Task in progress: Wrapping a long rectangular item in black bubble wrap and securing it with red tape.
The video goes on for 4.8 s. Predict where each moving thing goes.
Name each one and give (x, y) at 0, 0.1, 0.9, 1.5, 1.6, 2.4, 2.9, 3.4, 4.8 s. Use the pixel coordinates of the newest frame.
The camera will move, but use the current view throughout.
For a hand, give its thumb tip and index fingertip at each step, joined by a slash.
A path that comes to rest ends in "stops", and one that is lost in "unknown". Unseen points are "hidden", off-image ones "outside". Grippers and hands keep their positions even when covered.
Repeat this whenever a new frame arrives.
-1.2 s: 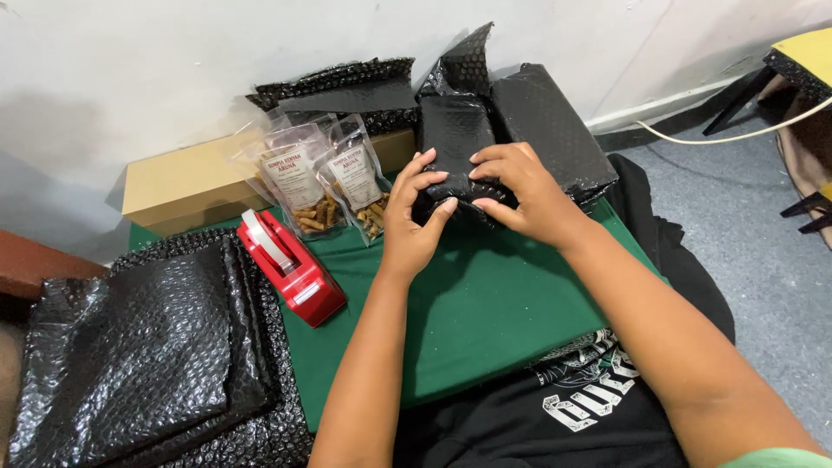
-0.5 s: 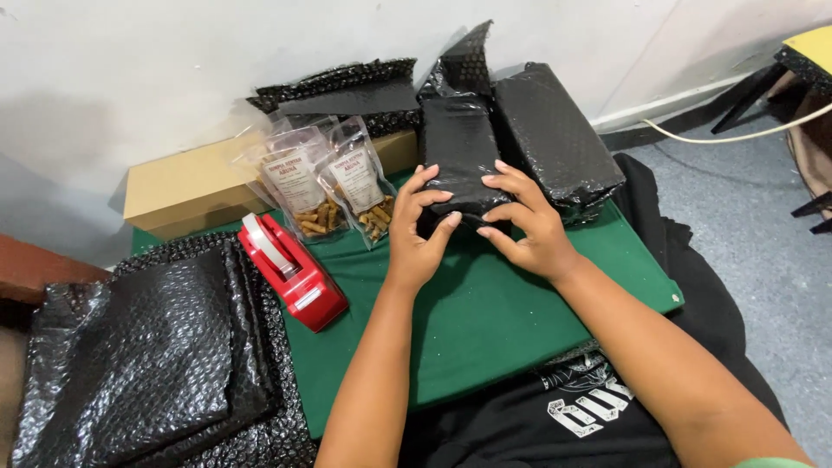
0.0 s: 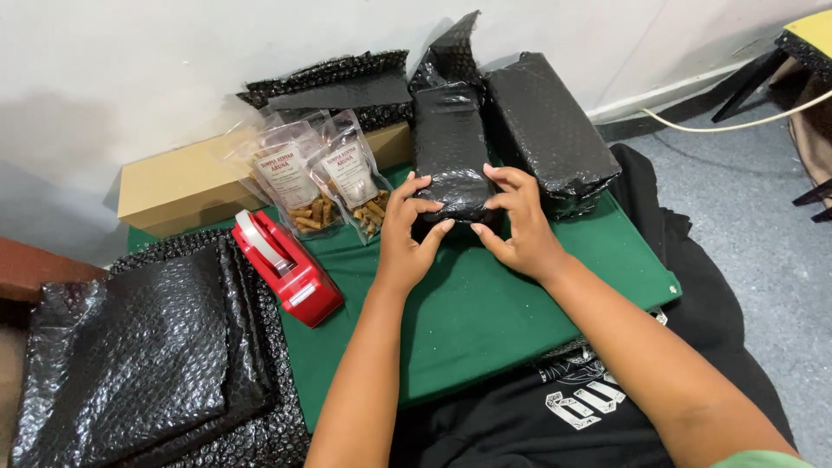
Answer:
long box partly wrapped in black bubble wrap: (451, 144) (452, 145) (453, 150) (448, 156) (447, 157) (445, 161) (443, 188) (444, 189) (435, 209)
left hand: (450, 218)/(440, 210) (452, 222)/(441, 213) (454, 237)/(441, 204) (445, 231)/(435, 207) (445, 231)/(435, 207) (440, 233)/(432, 211) (435, 264)/(427, 241) (420, 269)/(417, 258) (313, 301)/(239, 285)
right hand: (475, 222)/(489, 207) (466, 237)/(474, 193) (471, 225)/(468, 199) (467, 227)/(466, 201) (466, 231)/(464, 201) (464, 231)/(463, 204) (459, 269)/(455, 240) (319, 263)/(314, 244) (429, 309)/(419, 258)

